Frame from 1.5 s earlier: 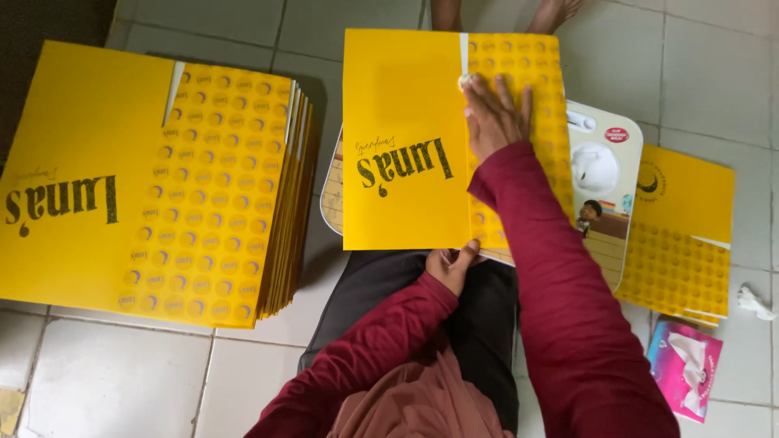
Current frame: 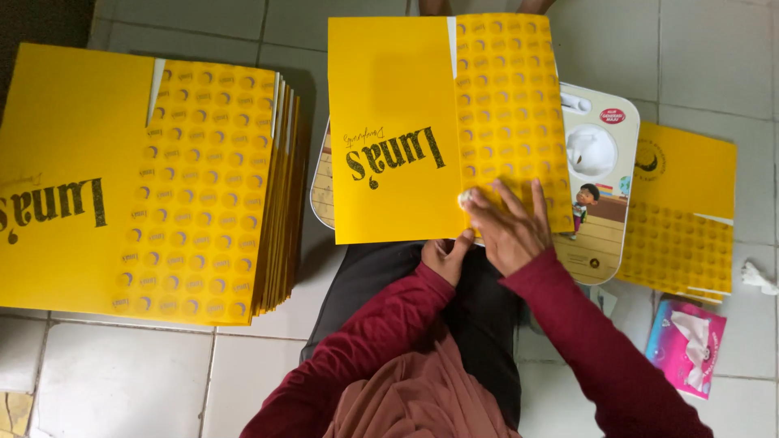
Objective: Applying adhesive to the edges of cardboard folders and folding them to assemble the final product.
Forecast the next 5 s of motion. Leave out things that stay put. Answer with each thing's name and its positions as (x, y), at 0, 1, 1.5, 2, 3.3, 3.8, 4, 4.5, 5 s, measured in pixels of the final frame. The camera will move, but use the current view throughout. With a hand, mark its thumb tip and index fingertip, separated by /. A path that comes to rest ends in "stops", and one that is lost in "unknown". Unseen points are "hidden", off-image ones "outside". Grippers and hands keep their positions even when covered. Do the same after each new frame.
yellow Luna's cardboard folder: (448, 128) (449, 127) (443, 130) (442, 126) (435, 137) (372, 158) (221, 130) (179, 174) (144, 170)
small crumpled tissue wad: (466, 200) (462, 200) (459, 106) (589, 165) stops
left hand: (477, 223)/(472, 230) (469, 232)/(462, 248) (471, 237)/(467, 233) (423, 237)/(413, 225) (345, 239)/(338, 234) (213, 314)/(190, 256) outside (1, 268)/outside outside
right hand: (476, 219)/(468, 203) (487, 222)/(464, 203) (463, 109)/(457, 106) (588, 182)/(589, 173) (600, 163)/(611, 136) (504, 268)/(521, 219) (308, 262)/(356, 177) (247, 254)/(273, 202) (262, 280)/(274, 229)

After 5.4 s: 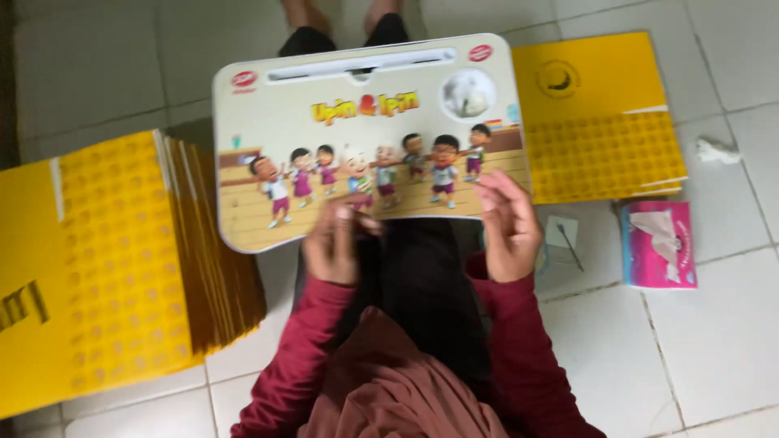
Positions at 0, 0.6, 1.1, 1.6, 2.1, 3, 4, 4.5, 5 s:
yellow Luna's cardboard folder: (594, 118) (565, 121) (570, 115) (623, 42) (348, 147) (345, 140) stops
thin glue applicator stick: (570, 247) (570, 247) (570, 247) (570, 247) (570, 247) (570, 247) (561, 235) (565, 243) (571, 226)
left hand: (344, 207)/(367, 198) (545, 197)/(543, 175) (554, 154)/(547, 147) (474, 143)/(478, 117) (284, 264)/(293, 250) (261, 247)/(297, 217) (355, 216)/(368, 213) stops
right hand: (485, 203)/(497, 173) (579, 186)/(610, 180) (601, 150)/(618, 149) (715, 158)/outside (389, 230)/(383, 194) (370, 247)/(362, 220) (572, 238)/(574, 228) (572, 256)/(569, 247) (592, 221)/(592, 222)

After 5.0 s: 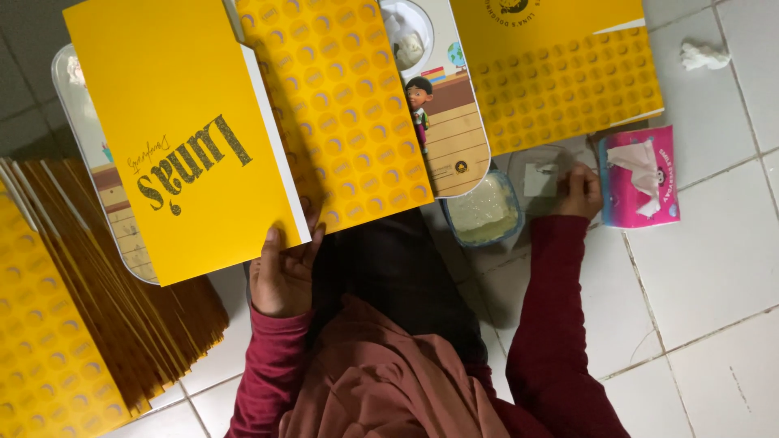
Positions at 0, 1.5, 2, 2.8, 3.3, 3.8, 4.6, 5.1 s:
yellow Luna's cardboard folder: (253, 116) (246, 121) (245, 125) (246, 126) (236, 120) (198, 119) (194, 119) (215, 111)
thin glue applicator stick: (554, 174) (509, 207) (473, 206) (522, 210) (357, 172) (273, 140) (260, 178) (222, 101)
left hand: (274, 225)/(290, 212) (282, 237)/(284, 221) (284, 237)/(279, 214) (291, 236)/(288, 217) (293, 233)/(301, 227) (261, 220)/(270, 224) (265, 223)/(270, 230) (288, 228)/(289, 233)
right hand: (579, 165)/(578, 165) (524, 199)/(529, 204) (482, 205)/(476, 205) (543, 203)/(543, 198) (381, 160)/(387, 154) (291, 131)/(289, 126) (279, 169)/(274, 168) (245, 84)/(235, 88)

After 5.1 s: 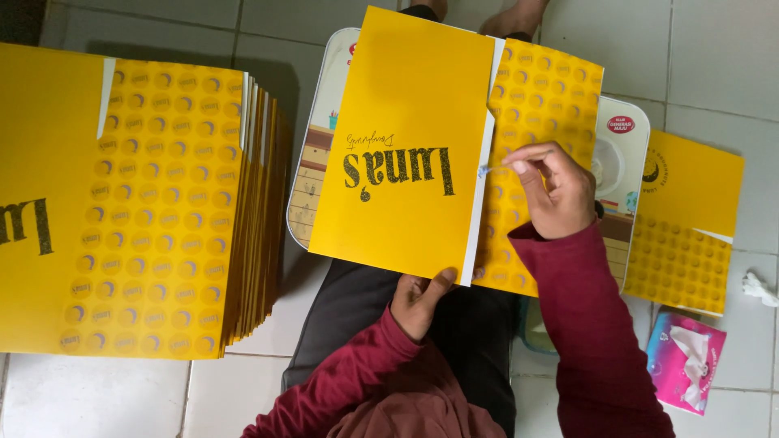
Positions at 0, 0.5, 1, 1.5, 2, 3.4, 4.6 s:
thin glue applicator stick: (509, 163) (512, 150) (503, 183) (513, 111) (508, 144) (500, 234) (554, 337)
left hand: (451, 269)/(454, 274) (446, 277)/(447, 283) (455, 267)/(457, 266) (445, 285)/(446, 280) (451, 268)/(456, 260) (445, 275)/(451, 264) (443, 276)/(454, 260)
right hand: (519, 156)/(510, 155) (524, 143)/(512, 143) (511, 176)/(500, 174) (529, 100)/(513, 101) (525, 136)/(510, 134) (517, 228)/(495, 227) (588, 349)/(589, 347)

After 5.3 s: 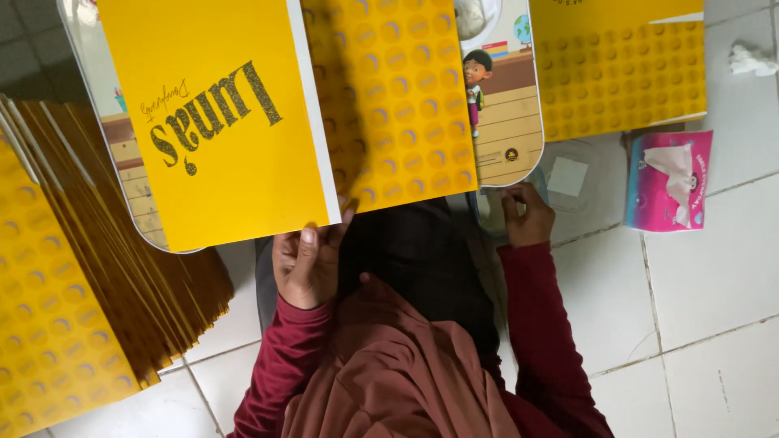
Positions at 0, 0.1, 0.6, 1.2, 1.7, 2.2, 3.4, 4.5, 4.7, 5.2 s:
yellow Luna's cardboard folder: (298, 97) (301, 95) (296, 91) (280, 95) (257, 83) (258, 85) (256, 85) (272, 77) (281, 75) (289, 91)
thin glue applicator stick: (511, 198) (511, 198) (543, 219) (468, 241) (330, 240) (325, 248) (325, 242) (310, 160) (325, 207) (629, 187)
left hand: (311, 230)/(301, 200) (312, 229)/(301, 200) (311, 227)/(302, 201) (320, 221)/(315, 203) (320, 212)/(324, 223) (317, 210)/(319, 226) (316, 209)/(316, 221) (332, 203)/(320, 180) (340, 204)/(326, 180) (309, 226)/(294, 193)
right hand: (505, 191)/(507, 190) (505, 189)/(505, 189) (563, 194)/(564, 191) (509, 253)/(522, 254) (349, 273)/(342, 276) (346, 277)/(338, 286) (346, 269)/(341, 277) (331, 160)/(301, 162) (350, 209)/(323, 219) (659, 214)/(677, 217)

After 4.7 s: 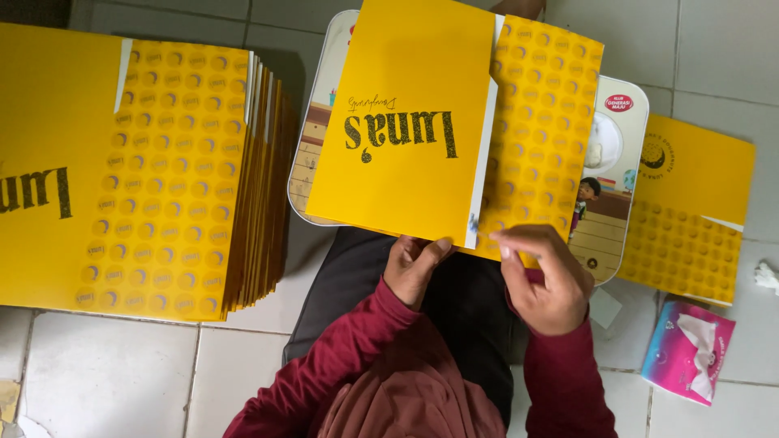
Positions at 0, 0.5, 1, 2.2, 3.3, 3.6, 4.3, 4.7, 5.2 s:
yellow Luna's cardboard folder: (456, 134) (466, 146) (484, 138) (448, 128) (444, 125) stops
thin glue applicator stick: (489, 234) (678, 330) (594, 335) (594, 335) (594, 335) (594, 335) (594, 335) (594, 335) hidden
white tissue sheet: (700, 350) (700, 350) (700, 350) (696, 137) (472, 149) (471, 166) (462, 151) (454, 192) (440, 250)
left hand: (449, 241)/(443, 219) (426, 246)/(427, 216) (415, 205)/(435, 198) (415, 209)/(427, 194) (420, 208)/(424, 190) (419, 207)/(421, 188) (417, 206)/(417, 187) (417, 209)/(415, 187) (415, 205)/(428, 189)
right hand: (512, 243)/(500, 240) (700, 362)/(718, 369) (621, 342)/(630, 334) (719, 119)/(728, 133) (478, 142)/(461, 140) (477, 163)/(445, 145) (469, 146)/(438, 130) (460, 192)/(425, 167) (447, 247)/(407, 224)

